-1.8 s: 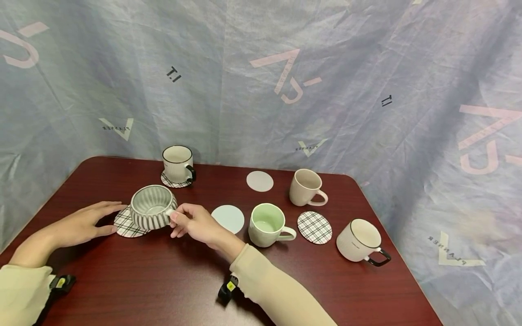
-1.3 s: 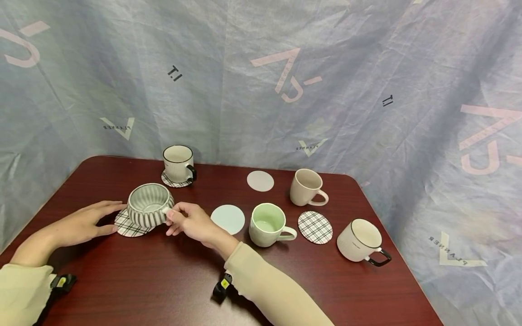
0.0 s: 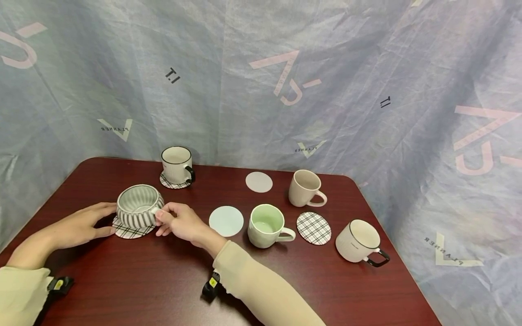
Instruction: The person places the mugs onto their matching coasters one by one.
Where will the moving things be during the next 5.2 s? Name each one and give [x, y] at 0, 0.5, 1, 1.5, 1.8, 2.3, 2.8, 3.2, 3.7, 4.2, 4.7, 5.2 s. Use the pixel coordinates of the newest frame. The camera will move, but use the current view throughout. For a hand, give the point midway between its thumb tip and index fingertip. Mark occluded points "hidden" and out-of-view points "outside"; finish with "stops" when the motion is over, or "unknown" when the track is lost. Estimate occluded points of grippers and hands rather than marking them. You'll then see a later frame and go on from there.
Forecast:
left hand: [119, 218] [118, 219] [119, 219] [120, 220] [120, 220] [120, 220] [120, 219] [120, 220] [120, 219] [112, 211] [107, 200] [108, 190]
right hand: [155, 218] [152, 220] [149, 221] [149, 221] [149, 222] [148, 222] [147, 223] [147, 223] [157, 216] [172, 208] [204, 196] [244, 189]

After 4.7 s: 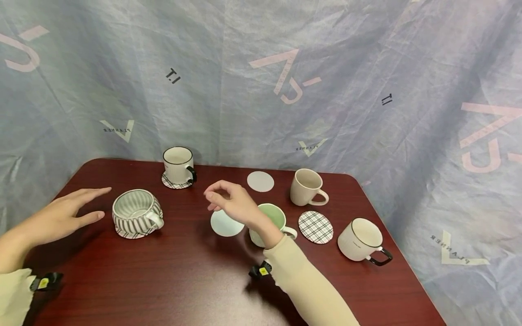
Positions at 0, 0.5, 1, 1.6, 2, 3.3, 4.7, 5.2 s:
left hand: [109, 200] [111, 190] [128, 184] [155, 181] [173, 181] [228, 174] [251, 171] unknown
right hand: [205, 196] [245, 188] [264, 186] [283, 186] [291, 188] [312, 186] [318, 184] [319, 185]

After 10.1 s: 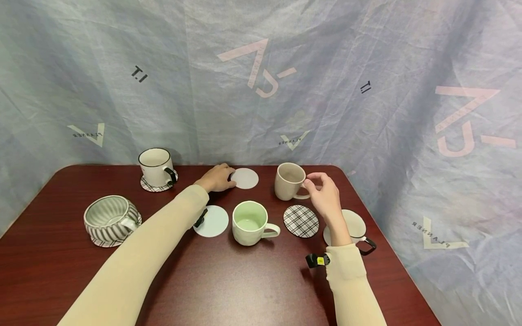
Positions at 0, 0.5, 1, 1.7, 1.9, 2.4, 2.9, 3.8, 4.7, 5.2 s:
right hand: [308, 179] [310, 180] [308, 183] [306, 186] [305, 186] [304, 186] [304, 187] [303, 190] stops

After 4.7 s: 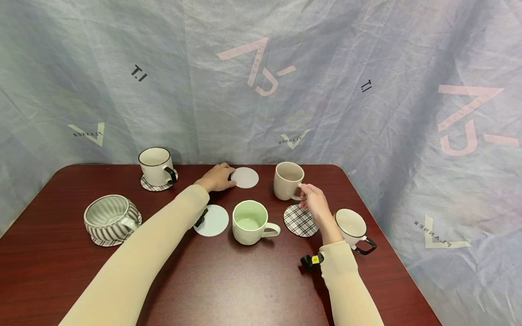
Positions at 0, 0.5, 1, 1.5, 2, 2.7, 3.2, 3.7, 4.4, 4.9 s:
beige mug: [288, 181] [288, 180] [288, 179] [285, 177] [278, 172] [268, 166] [263, 164] [257, 162] [250, 162] [248, 163]
right hand: [302, 190] [302, 190] [303, 189] [300, 188] [295, 182] [286, 175] [279, 171] [274, 169] [267, 168] [265, 169]

